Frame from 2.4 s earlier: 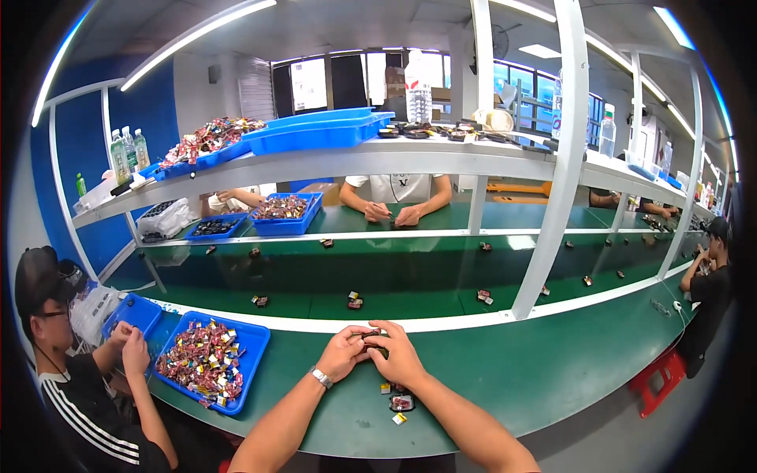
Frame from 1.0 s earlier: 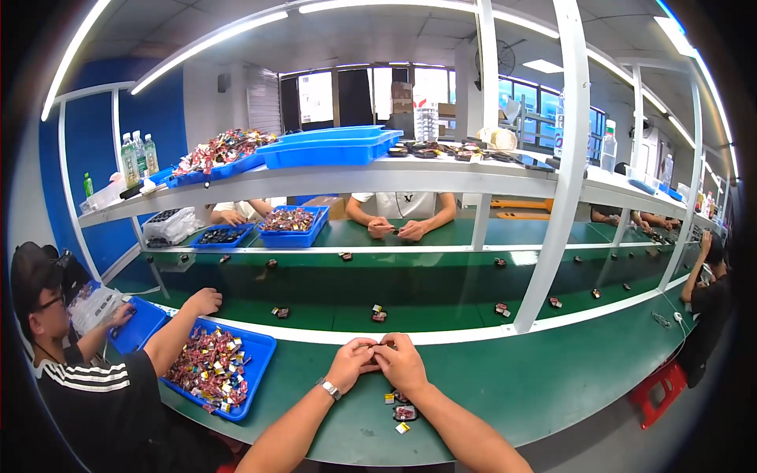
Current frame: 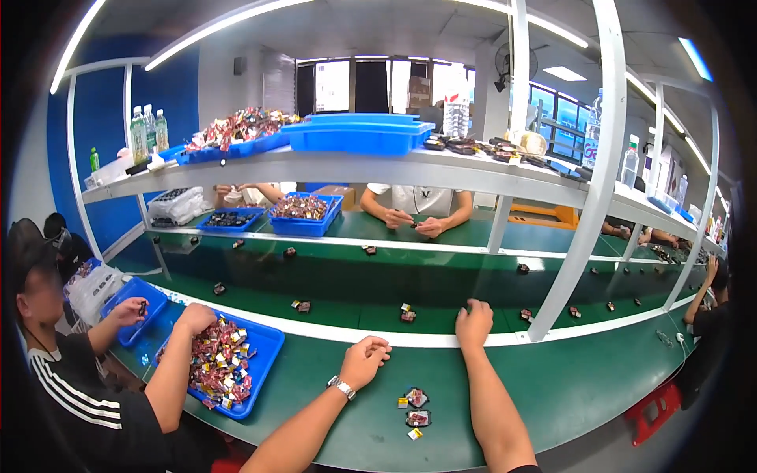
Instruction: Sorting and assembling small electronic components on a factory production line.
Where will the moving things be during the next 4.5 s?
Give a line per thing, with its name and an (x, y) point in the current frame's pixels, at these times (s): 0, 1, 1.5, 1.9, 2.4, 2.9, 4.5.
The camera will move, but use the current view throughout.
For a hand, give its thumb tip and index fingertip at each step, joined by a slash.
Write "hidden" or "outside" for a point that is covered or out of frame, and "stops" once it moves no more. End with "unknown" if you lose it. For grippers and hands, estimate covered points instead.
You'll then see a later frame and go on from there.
small black wired electronic module: (467, 307) (503, 316) stops
small black wired electronic module: (407, 315) (394, 364) (398, 359) (399, 361) (398, 365) (399, 362) (400, 359)
left hand: (381, 349)/(385, 345) (385, 354)/(398, 349) (388, 356)/(396, 347) (389, 360)/(396, 350) (390, 362)/(398, 352) (387, 359)/(395, 352) (384, 354)/(390, 344)
right hand: (458, 308)/(467, 305) (402, 368)/(399, 349) (401, 363)/(398, 353) (401, 367)/(399, 362) (399, 370)/(398, 366) (395, 367)/(394, 361) (396, 360)/(396, 353)

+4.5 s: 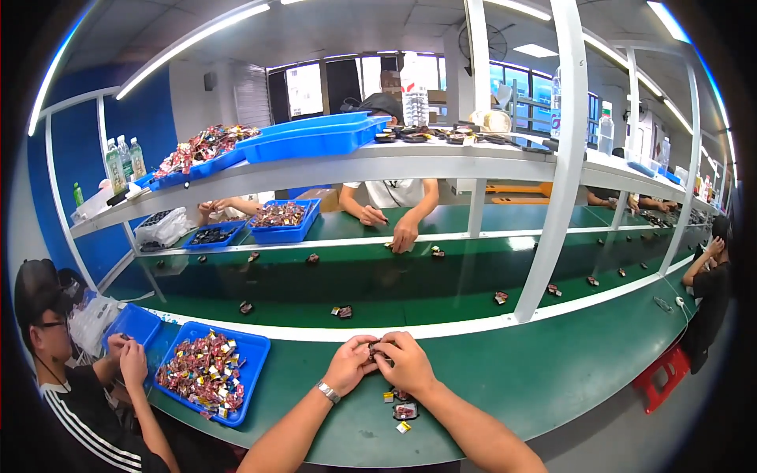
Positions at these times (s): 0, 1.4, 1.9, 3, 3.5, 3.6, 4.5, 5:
small black wired electronic module: (377, 354) (381, 352) (373, 349) (490, 302) stops
small black wired electronic module: (344, 312) (344, 312) (344, 312) (356, 360) (370, 355) (373, 357) (378, 357) (380, 358)
right hand: (380, 355)/(378, 348) (381, 351)/(381, 344) (388, 341)/(388, 334) (387, 361)/(382, 329) (388, 363)/(384, 352) (386, 364)/(383, 355) (381, 365)/(379, 360) (380, 360)/(377, 354)

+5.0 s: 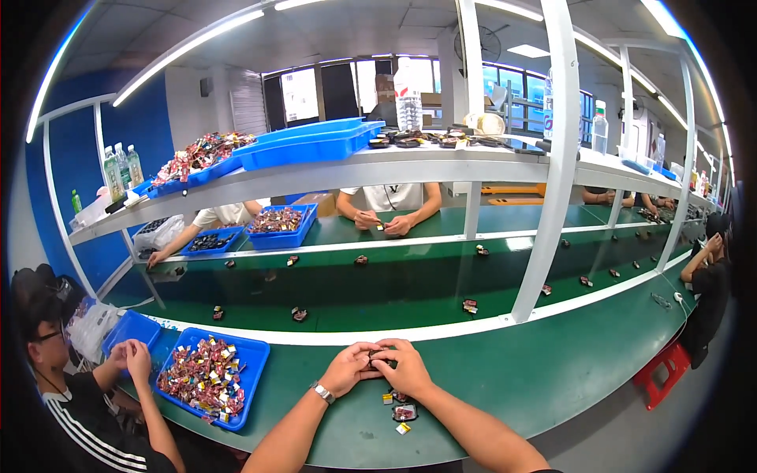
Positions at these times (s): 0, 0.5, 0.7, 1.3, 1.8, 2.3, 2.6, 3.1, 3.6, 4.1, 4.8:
small black wired electronic module: (377, 359) (375, 357) (377, 358) (376, 352) (375, 355) (377, 354) (379, 356) (429, 305) (451, 304) stops
small black wired electronic module: (299, 313) (299, 313) (299, 313) (299, 313) (299, 313) (299, 313) (299, 313) (299, 313) (321, 316) (315, 365) (367, 362)
left hand: (369, 357)/(377, 348) (368, 354)/(373, 346) (367, 354)/(374, 347) (365, 352)/(370, 343) (367, 352)/(374, 344) (372, 353)/(377, 346) (372, 353)/(376, 347) (361, 344)/(363, 337) (343, 339)/(345, 334) (361, 341)/(374, 343) (372, 353)/(379, 346)
right hand: (378, 363)/(375, 357) (376, 363)/(371, 355) (377, 362)/(373, 355) (375, 360)/(373, 351) (378, 358)/(376, 350) (379, 357)/(379, 350) (380, 354)/(381, 344) (430, 300)/(435, 299) (349, 321)/(361, 299) (380, 367)/(373, 337) (388, 351)/(387, 343)

